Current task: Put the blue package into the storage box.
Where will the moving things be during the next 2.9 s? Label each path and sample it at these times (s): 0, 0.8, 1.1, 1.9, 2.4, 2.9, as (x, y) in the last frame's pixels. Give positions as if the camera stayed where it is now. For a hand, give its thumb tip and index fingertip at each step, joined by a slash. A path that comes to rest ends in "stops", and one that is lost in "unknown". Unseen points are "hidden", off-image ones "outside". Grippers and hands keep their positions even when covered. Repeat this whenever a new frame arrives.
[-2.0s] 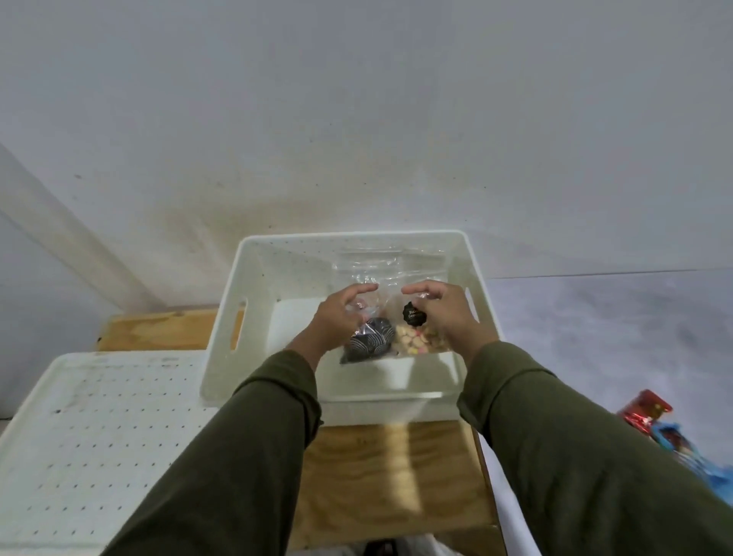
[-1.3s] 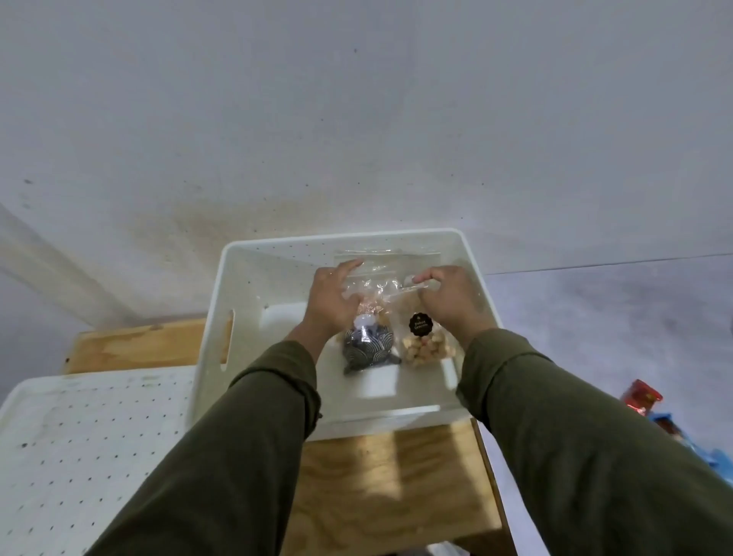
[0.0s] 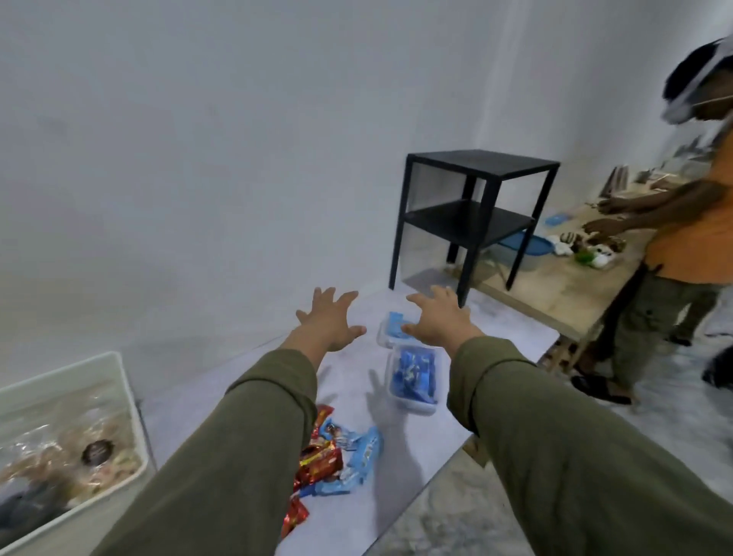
clear tub of light blue packets: (400, 328) (400, 328) (410, 325) (403, 313) (418, 332) (420, 358)
clear tub of dark blue packets: (413, 376) (413, 376) (413, 376) (413, 376) (413, 376) (418, 400)
left hand: (363, 325)/(352, 289) (412, 331)/(400, 315) (406, 326)/(396, 324) (400, 308)/(391, 307) (413, 331)/(401, 321) (413, 358)/(407, 345)
right hand: (402, 323)/(410, 293) (431, 322)/(435, 306) (417, 326)/(417, 315) (408, 309)/(411, 298) (425, 330)/(435, 317) (428, 363)/(432, 347)

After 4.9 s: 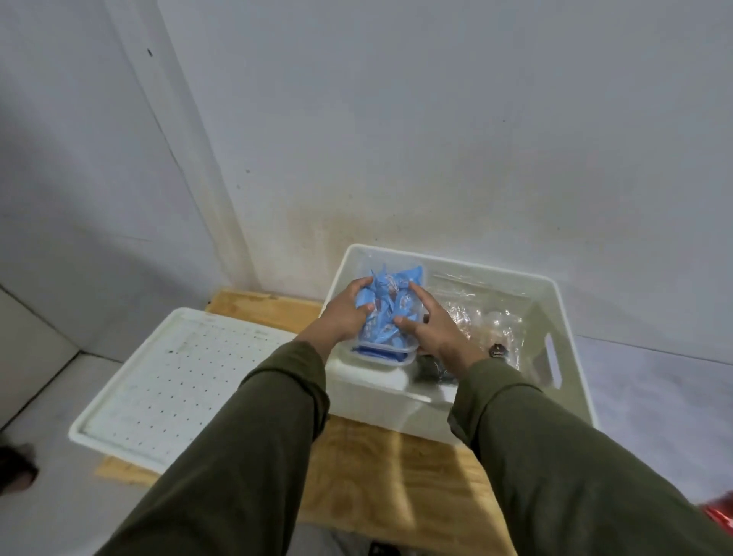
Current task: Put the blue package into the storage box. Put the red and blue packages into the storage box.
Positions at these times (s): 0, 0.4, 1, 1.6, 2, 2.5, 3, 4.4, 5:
bunch of red and blue snack packets: hidden hidden hidden hidden hidden hidden outside (569, 371) (475, 393)
left hand: (371, 300)/(370, 277) (371, 313)/(367, 290) (378, 303)/(373, 278) (488, 401)/(480, 341) outside/(634, 494) outside outside/(661, 539) (548, 373)/(523, 358) (484, 368)/(472, 332)
right hand: (395, 320)/(408, 285) (388, 330)/(402, 300) (394, 320)/(409, 290) (502, 420)/(525, 368) outside outside outside/(720, 540) (573, 385)/(590, 365) (501, 373)/(514, 340)

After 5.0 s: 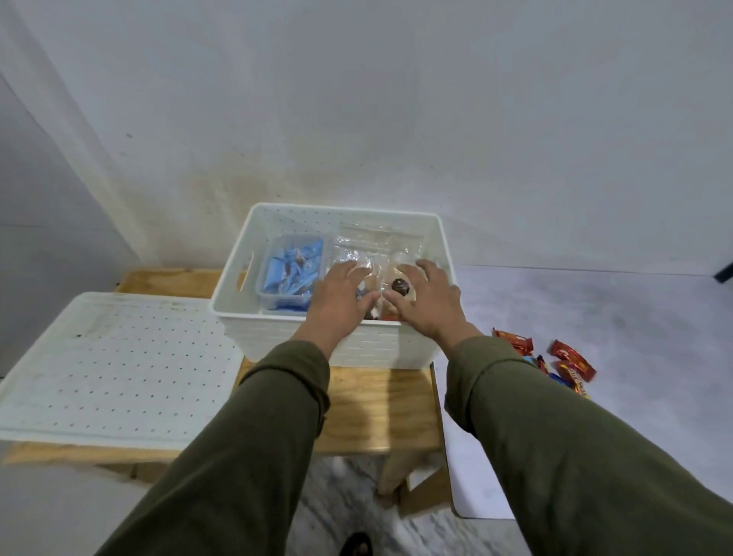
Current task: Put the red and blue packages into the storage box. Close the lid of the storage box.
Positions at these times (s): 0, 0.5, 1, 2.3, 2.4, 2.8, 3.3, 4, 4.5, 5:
handful of red and blue snack packets: (515, 345) (515, 345) (515, 345) (520, 346) (524, 347) (532, 352) (530, 352) (430, 246) (369, 288) hidden
handful of dark blue and red snack packets: (569, 367) (569, 367) (569, 367) (561, 364) (563, 364) (573, 366) (578, 359) (507, 259) (406, 285) hidden
left hand: (376, 288)/(365, 262) (464, 330)/(447, 290) (565, 418)/(544, 369) (544, 361)/(525, 344) (544, 360)/(525, 347) (552, 363)/(533, 351) (540, 362)/(528, 336) (457, 258)/(438, 239) (385, 298)/(368, 268) (341, 284)/(313, 253)
right hand: (387, 288)/(400, 262) (502, 341)/(517, 294) (598, 429)/(620, 377) (549, 375)/(549, 349) (552, 371)/(555, 352) (563, 365)/(570, 358) (569, 360)/(576, 348) (492, 269)/(501, 250) (384, 298)/(396, 269) (372, 293)/(376, 261)

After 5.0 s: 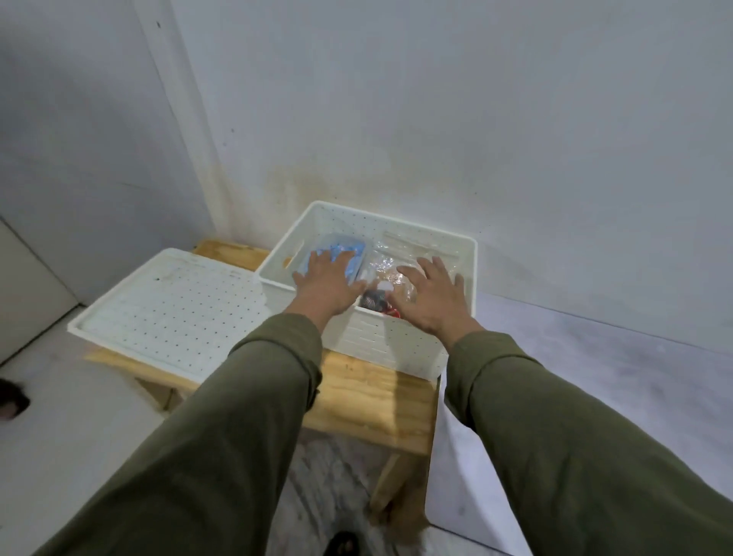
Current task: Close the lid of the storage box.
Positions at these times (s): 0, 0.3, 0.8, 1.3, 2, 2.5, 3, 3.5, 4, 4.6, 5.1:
white perforated box lid: (183, 312) (183, 312) (183, 312) (186, 315) (153, 365) (124, 408) (92, 317) (273, 258) (375, 269) (400, 270) (392, 266)
left hand: (364, 276)/(347, 246) (278, 320)/(257, 288) (189, 369)/(166, 345) (193, 360)/(158, 344) (169, 422)/(128, 400) (147, 467)/(88, 450) (109, 388)/(38, 383) (281, 321)/(219, 292) (397, 315)/(335, 301) (425, 312)/(366, 298) (423, 302)/(370, 281)
right hand: (388, 288)/(400, 264) (315, 315)/(325, 276) (221, 363)/(231, 338) (213, 367)/(239, 338) (195, 433)/(223, 386) (174, 480)/(207, 412) (140, 410)/(188, 333) (306, 350)/(356, 293) (423, 337)/(447, 292) (452, 326)/(462, 292) (441, 315)/(450, 278)

